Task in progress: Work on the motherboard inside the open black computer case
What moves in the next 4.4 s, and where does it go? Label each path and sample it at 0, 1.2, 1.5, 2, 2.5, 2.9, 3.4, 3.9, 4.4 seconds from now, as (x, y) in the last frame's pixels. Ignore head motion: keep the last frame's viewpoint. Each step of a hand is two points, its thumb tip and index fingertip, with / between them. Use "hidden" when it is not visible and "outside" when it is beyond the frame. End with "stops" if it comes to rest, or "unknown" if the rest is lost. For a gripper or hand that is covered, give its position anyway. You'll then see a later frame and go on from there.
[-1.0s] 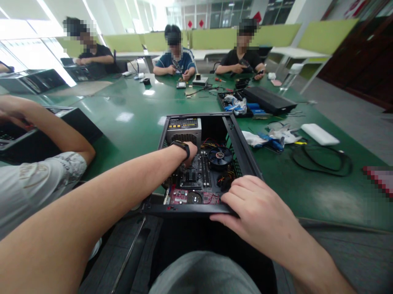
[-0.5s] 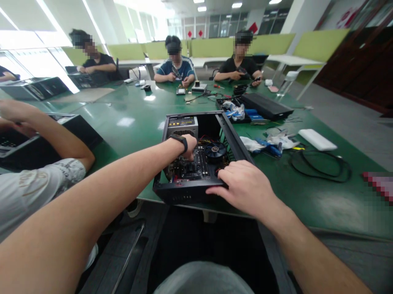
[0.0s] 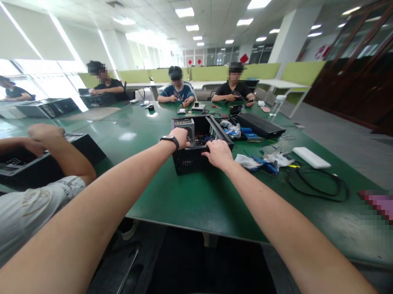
open black computer case: (200, 146) (205, 196) (206, 196) (205, 196) (204, 197) (205, 194) (203, 152) (202, 145) (201, 177)
left hand: (188, 144)/(186, 141) (190, 193)/(192, 185) (188, 191)/(191, 183) (188, 193)/(192, 183) (188, 196)/(192, 183) (192, 190)/(191, 179) (191, 150)/(187, 143) (188, 143)/(185, 139) (194, 174)/(192, 165)
right hand: (204, 154)/(207, 147) (214, 252)/(214, 239) (213, 252)/(214, 238) (213, 254)/(214, 236) (212, 253)/(214, 236) (209, 237)/(216, 226) (205, 160)/(212, 154) (206, 152)/(210, 146) (203, 203)/(210, 197)

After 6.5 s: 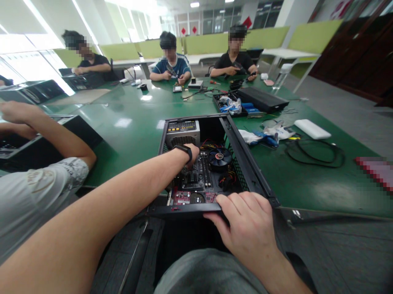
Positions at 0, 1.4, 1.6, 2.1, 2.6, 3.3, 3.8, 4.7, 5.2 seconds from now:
open black computer case: (203, 166) (204, 165) (203, 153) (198, 116) (196, 120) (203, 163) stops
left hand: (188, 171)/(191, 160) (199, 161)/(196, 154) (198, 140)/(194, 138) (184, 113)/(181, 112) (183, 113)/(182, 112) (190, 166)/(193, 158) (192, 168)/(193, 160) stops
right hand: (212, 212)/(217, 202) (211, 208)/(218, 198) (209, 179)/(217, 174) (203, 121)/(207, 115) (200, 129)/(205, 122) (212, 205)/(215, 197) (213, 210)/(216, 200) stops

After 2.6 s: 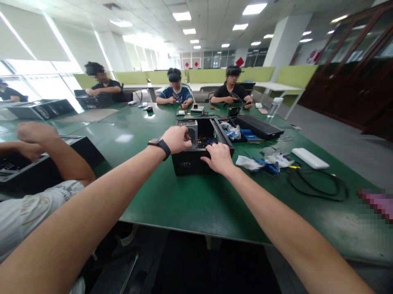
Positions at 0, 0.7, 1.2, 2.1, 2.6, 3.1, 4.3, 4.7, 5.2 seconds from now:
open black computer case: (200, 147) (210, 197) (212, 200) (212, 200) (211, 199) (211, 199) (201, 141) (205, 161) (210, 196)
left hand: (189, 142)/(187, 141) (194, 195)/(196, 185) (195, 197)/(196, 187) (193, 198)/(195, 186) (194, 199)/(196, 187) (193, 199)/(195, 188) (191, 143)/(188, 137) (196, 155)/(195, 152) (194, 190)/(195, 181)
right hand: (203, 156)/(208, 150) (220, 249)/(223, 238) (221, 256)/(225, 243) (223, 257)/(225, 242) (221, 257)/(224, 240) (218, 260)/(225, 240) (206, 146)/(210, 140) (207, 179)/(213, 174) (220, 242)/(224, 232)

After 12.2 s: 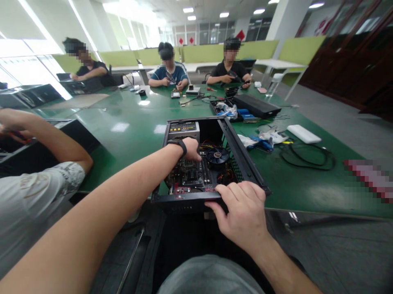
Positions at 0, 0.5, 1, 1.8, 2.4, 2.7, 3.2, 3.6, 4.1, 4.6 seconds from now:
open black computer case: (203, 164) (199, 131) (197, 120) (202, 166) (206, 170) stops
left hand: (200, 159)/(193, 153) (190, 120)/(185, 118) (183, 117)/(179, 115) (194, 165)/(193, 158) (190, 172)/(191, 163) stops
right hand: (212, 199)/(217, 190) (203, 138)/(209, 132) (202, 124)/(205, 117) (212, 204)/(216, 195) (215, 215)/(218, 205) stops

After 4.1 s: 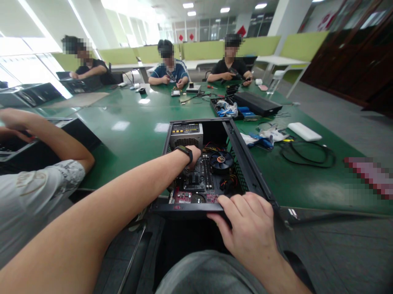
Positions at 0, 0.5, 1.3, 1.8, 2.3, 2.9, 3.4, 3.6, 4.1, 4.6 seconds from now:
open black computer case: (206, 167) (206, 168) (207, 168) (205, 156) (199, 122) (199, 121) (204, 156) (206, 165) (208, 169) (208, 169)
left hand: (192, 172)/(193, 163) (191, 172)/(193, 163) (192, 173)/(193, 163) (198, 148)/(193, 144) (188, 119)/(184, 118) (186, 113)/(182, 112) (196, 150)/(194, 147) (198, 164)/(195, 158) (191, 172)/(193, 164) (192, 172)/(194, 162)
right hand: (215, 212)/(218, 201) (215, 211)/(218, 201) (215, 212)/(219, 201) (213, 179)/(219, 173) (206, 125)/(209, 119) (202, 128)/(206, 121) (210, 184)/(215, 177) (216, 207)/(219, 199) (218, 214)/(220, 205) (218, 214)/(220, 204)

